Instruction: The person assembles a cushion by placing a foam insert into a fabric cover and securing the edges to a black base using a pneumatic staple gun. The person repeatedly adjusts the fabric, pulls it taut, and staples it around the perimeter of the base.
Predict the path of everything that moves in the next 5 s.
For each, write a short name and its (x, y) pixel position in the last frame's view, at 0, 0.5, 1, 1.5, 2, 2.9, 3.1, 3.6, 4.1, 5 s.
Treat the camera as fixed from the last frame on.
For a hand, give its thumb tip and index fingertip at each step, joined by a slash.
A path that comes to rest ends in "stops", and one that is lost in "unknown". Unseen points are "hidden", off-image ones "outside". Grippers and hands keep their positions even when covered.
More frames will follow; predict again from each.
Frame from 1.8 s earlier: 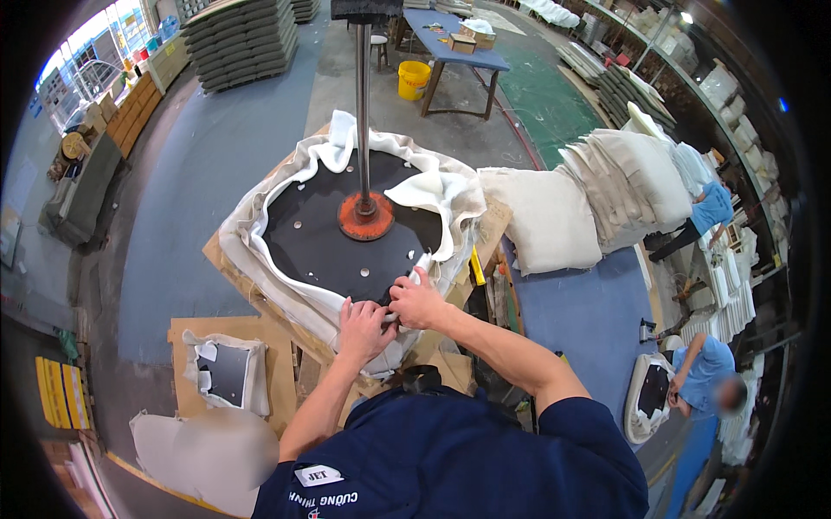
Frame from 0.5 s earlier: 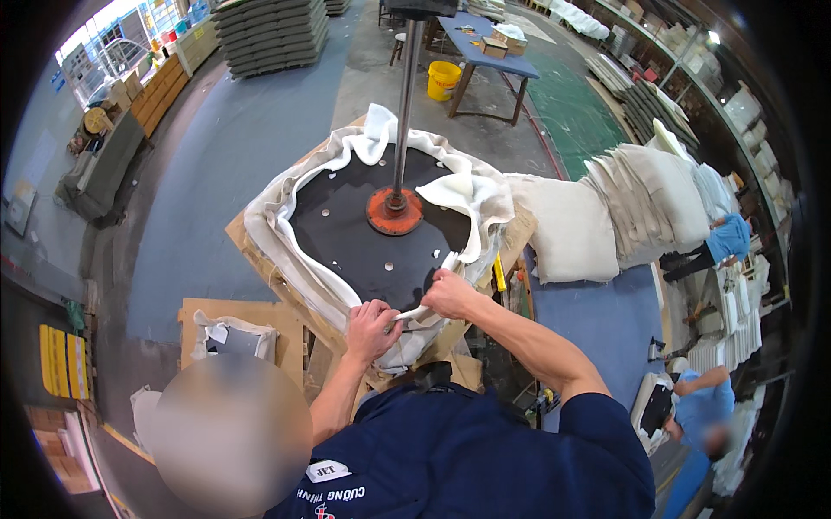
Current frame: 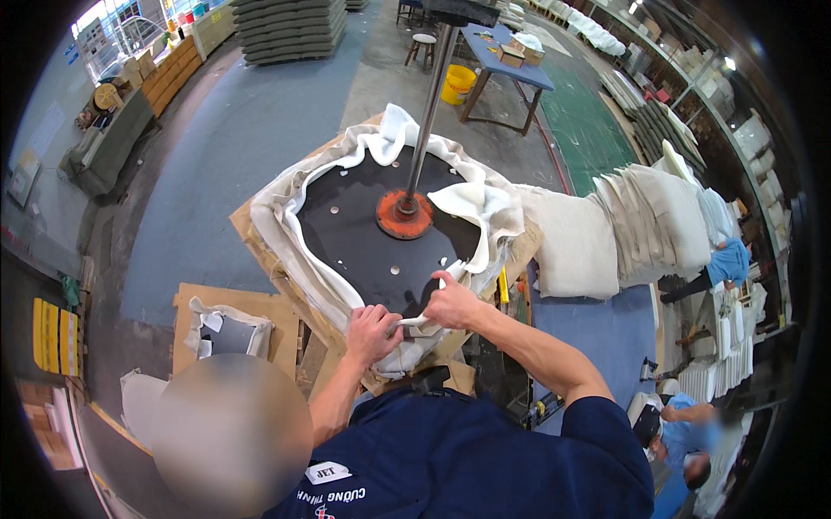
cushion with beige cover and black base: (387, 244) (386, 245) (385, 244) (386, 243) (385, 243) (392, 240) (391, 231) (397, 231) (440, 254) (413, 244)
yellow and black pneumatic staple gun: (545, 406) (545, 406) (545, 406) (545, 406) (545, 406) (545, 406) (545, 406) (568, 377) (563, 398) (502, 268)
left hand: (401, 328)/(398, 320) (397, 326)/(394, 320) (398, 326)/(396, 321) (396, 324)/(394, 319) (394, 325)/(392, 321) (401, 325)/(400, 319) (406, 324)/(409, 308) (370, 332)/(371, 306) (444, 308)/(442, 301) (462, 295)/(451, 287)
right hand: (434, 319)/(437, 318) (447, 327)/(432, 311) (463, 309)/(459, 308) (448, 317)/(446, 315) (467, 294)/(465, 299) (474, 327)/(471, 329) (509, 366)/(501, 372) (542, 400)/(555, 402) (551, 408)/(553, 410) (478, 319)/(490, 298)

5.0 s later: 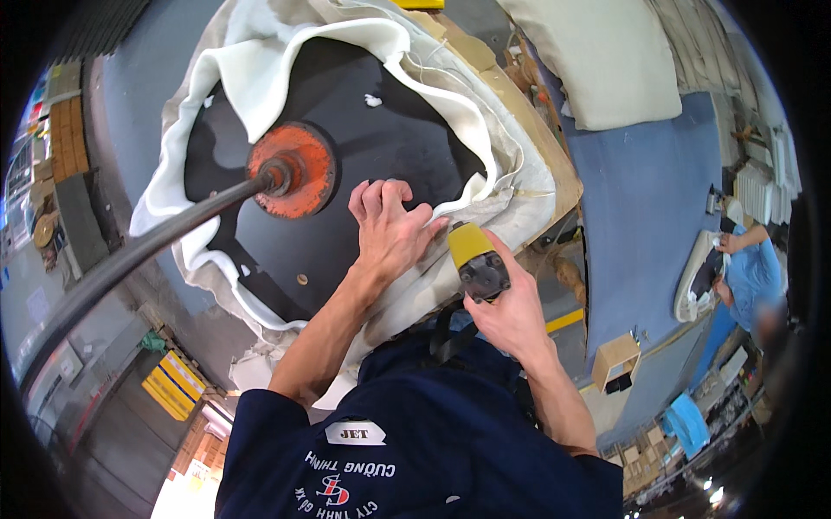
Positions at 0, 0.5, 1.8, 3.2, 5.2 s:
cushion with beige cover and black base: (331, 188) (336, 176) (315, 208) (307, 216) (312, 191)
yellow and black pneumatic staple gun: (475, 262) (444, 274) (475, 263) (439, 284) (495, 223)
left hand: (441, 226)/(420, 221) (432, 228)/(416, 222) (391, 290)/(367, 283) (334, 268)/(321, 266) (440, 272)/(449, 225)
right hand: (469, 289)/(485, 234) (440, 301)/(458, 229) (462, 296)/(461, 248) (415, 310)/(410, 284) (473, 240)/(470, 229)

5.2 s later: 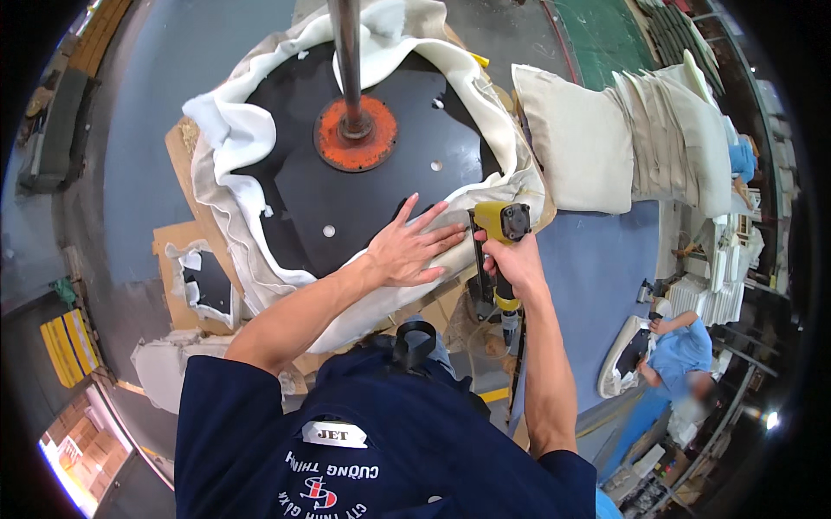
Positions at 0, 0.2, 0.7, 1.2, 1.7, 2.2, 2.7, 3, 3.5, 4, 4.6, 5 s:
yellow and black pneumatic staple gun: (497, 240) (488, 228) (478, 229) (480, 219) (469, 223) (460, 231) (463, 225) (457, 232) (440, 244) (441, 248) (430, 260) (423, 265)
left hand: (444, 270)/(462, 233) (447, 264)/(462, 226) (449, 259)/(456, 225) (430, 281)/(448, 243) (437, 269)/(446, 230) (436, 267)/(437, 233) (413, 294)/(426, 254) (415, 283)/(429, 246) (416, 282)/(423, 244) (417, 293)/(419, 255) (410, 297)/(412, 262) (407, 296)/(407, 263)
right hand: (485, 243)/(482, 237) (477, 231)/(474, 228) (467, 236)/(465, 229) (467, 227)/(468, 227) (458, 233)/(458, 226) (447, 243)/(448, 234) (450, 235)/(450, 235) (441, 244)/(443, 243) (427, 257)/(427, 248) (427, 258)/(427, 258) (415, 274)/(416, 269) (410, 281)/(406, 272)

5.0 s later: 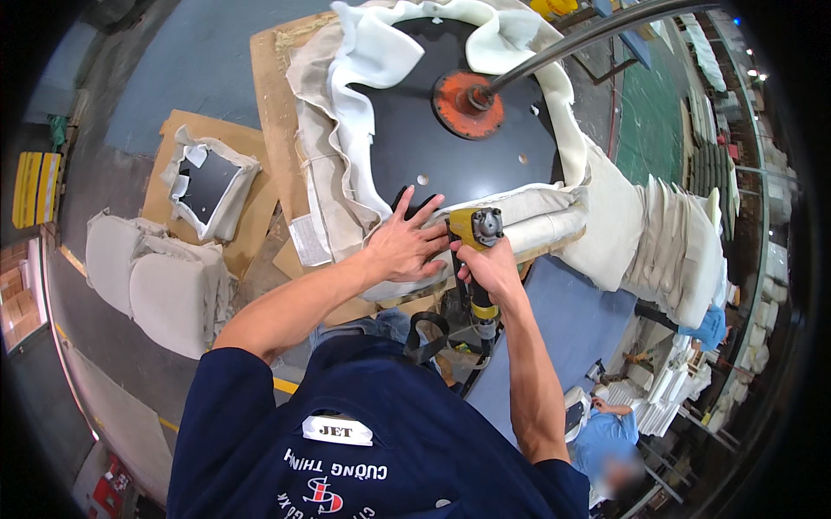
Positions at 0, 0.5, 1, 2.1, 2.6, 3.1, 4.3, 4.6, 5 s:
cushion with beige cover and black base: (444, 143) (452, 140) (431, 128) (429, 127) (446, 133) (453, 136) (451, 134) (443, 134) (446, 128)
yellow and black pneumatic staple gun: (475, 241) (482, 279) (491, 344) (513, 336) stops
left hand: (441, 265)/(450, 237) (404, 236)/(429, 219) (332, 174)/(342, 147) (324, 139)/(319, 118) (350, 225)/(367, 240) (341, 197)/(342, 217) (347, 233)/(345, 258) (328, 256)/(313, 277) (308, 250)/(299, 271)
right hand: (460, 249)/(456, 242) (468, 297)/(478, 258) (485, 348)/(501, 343) (511, 298)/(509, 288) (433, 258)/(410, 252) (373, 253)/(366, 266) (348, 261)/(342, 298) (389, 233)/(363, 229) (383, 246)/(365, 251)

